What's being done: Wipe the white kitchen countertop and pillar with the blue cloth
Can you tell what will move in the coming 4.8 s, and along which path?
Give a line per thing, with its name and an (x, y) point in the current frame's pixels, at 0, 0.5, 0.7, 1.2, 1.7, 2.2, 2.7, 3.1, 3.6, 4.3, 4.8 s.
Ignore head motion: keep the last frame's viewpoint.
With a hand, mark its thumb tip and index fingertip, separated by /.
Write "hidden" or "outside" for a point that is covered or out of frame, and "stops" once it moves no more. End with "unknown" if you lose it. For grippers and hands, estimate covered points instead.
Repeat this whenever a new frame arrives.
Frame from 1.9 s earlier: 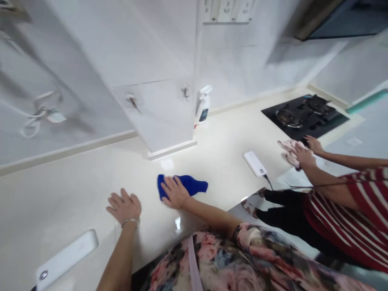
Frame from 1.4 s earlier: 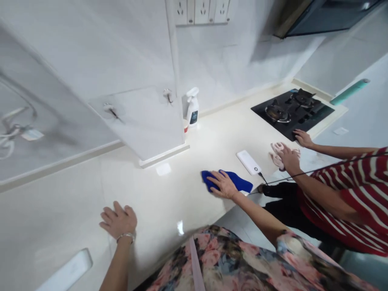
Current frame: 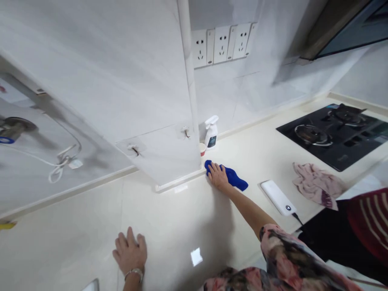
blue cleaning cloth: (227, 175) (234, 203) (233, 183) (222, 167) (224, 203) (208, 235) (188, 208) (156, 228) (156, 240) (145, 216) (141, 192)
left hand: (138, 235)/(129, 229) (139, 236)/(129, 229) (139, 237)/(129, 229) (138, 236)/(128, 230) (140, 235)/(131, 229) (141, 238)/(132, 230) (141, 238)/(133, 231) (141, 238)/(132, 231) (132, 241)/(135, 235) (149, 216)/(141, 207) (151, 198)/(151, 189)
right hand: (209, 173)/(208, 165) (215, 203)/(210, 193) (215, 178)/(213, 170) (206, 163)/(206, 156) (203, 199)/(204, 187) (191, 248)/(187, 230) (170, 205)/(177, 193) (147, 235)/(144, 223) (161, 226)/(167, 224) (187, 221)/(186, 211) (208, 243)/(199, 231)

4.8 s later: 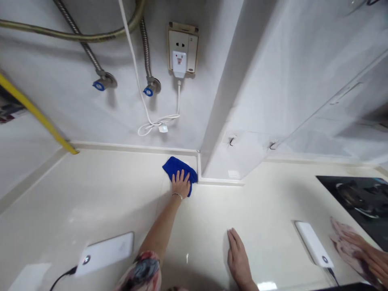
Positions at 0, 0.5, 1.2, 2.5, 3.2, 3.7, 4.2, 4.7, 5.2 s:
blue cleaning cloth: (181, 172) (184, 161) (184, 184) (191, 165) (185, 173) (184, 189) (186, 166) (187, 162) (164, 164)
left hand: (188, 182)/(189, 174) (193, 164)/(193, 160) (189, 190)/(191, 184) (196, 161)/(197, 158) (193, 176)/(193, 172) (193, 196)/(190, 185) (192, 169)/(193, 163) (195, 163)/(193, 158) (171, 161)/(165, 161)

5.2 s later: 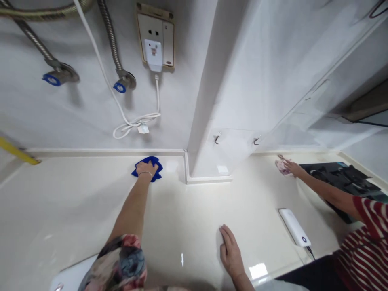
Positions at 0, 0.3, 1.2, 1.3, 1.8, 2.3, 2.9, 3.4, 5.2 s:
blue cleaning cloth: (148, 168) (129, 179) (182, 206) (175, 197) (160, 167) (99, 178) (19, 230) (155, 193) outside
left hand: (156, 165)/(149, 164) (140, 177)/(132, 172) (188, 214)/(189, 201) (181, 203)/(181, 191) (167, 168)/(165, 162) (111, 176)/(104, 171) (45, 216)/(20, 222) (166, 197)/(159, 187) (14, 233)/outside

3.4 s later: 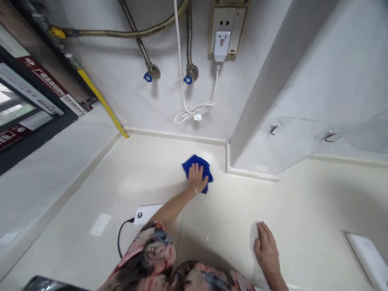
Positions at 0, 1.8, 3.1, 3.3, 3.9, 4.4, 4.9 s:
blue cleaning cloth: (198, 171) (107, 179) (222, 225) (210, 236) (198, 200) (198, 219) (245, 240)
left hand: (207, 177)/(201, 167) (120, 173)/(107, 177) (234, 240)/(226, 220) (221, 249)/(213, 228) (209, 207)/(199, 194) (212, 228)/(199, 212) (259, 267)/(252, 238)
right hand: (259, 238)/(257, 224) (261, 240)/(260, 227) (263, 239)/(257, 225) (263, 240)/(257, 227) (262, 240)/(256, 226) (259, 234)/(255, 229) (294, 258)/(286, 247)

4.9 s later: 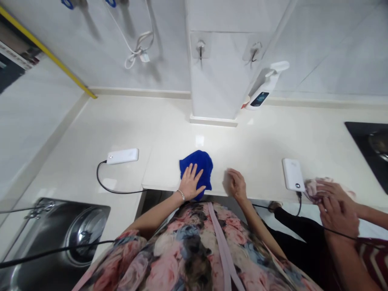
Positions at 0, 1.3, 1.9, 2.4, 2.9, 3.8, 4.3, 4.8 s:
blue cleaning cloth: (196, 171) (204, 171) (239, 173) (227, 172) (178, 147) (198, 138) (220, 145) (220, 167)
left hand: (204, 186)/(202, 170) (206, 187)/(210, 172) (244, 191)/(247, 172) (224, 187)/(231, 172) (186, 156)/(183, 145) (210, 144)/(200, 132) (225, 156)/(226, 143) (218, 177)/(223, 166)
right hand: (232, 179)/(227, 173) (241, 182)/(238, 173) (266, 190)/(262, 180) (248, 188)/(242, 184) (243, 178)/(239, 174) stops

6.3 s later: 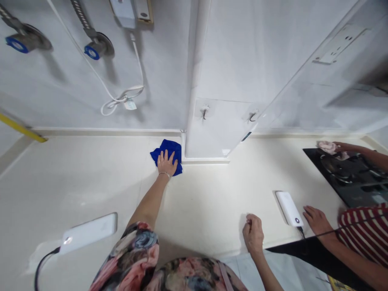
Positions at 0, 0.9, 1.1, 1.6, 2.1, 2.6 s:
blue cleaning cloth: (167, 156) (169, 148) (166, 158) (185, 195) (185, 235) (180, 246)
left hand: (176, 160)/(173, 152) (177, 153)/(172, 145) (178, 164)/(171, 155) (195, 203)/(188, 191) (195, 248)/(189, 232) (187, 261)/(183, 245)
right hand: (249, 223)/(246, 219) (249, 222)/(247, 218) (249, 224)/(248, 219) (249, 226)/(247, 219) (213, 235)/(208, 222) (192, 259)/(179, 246)

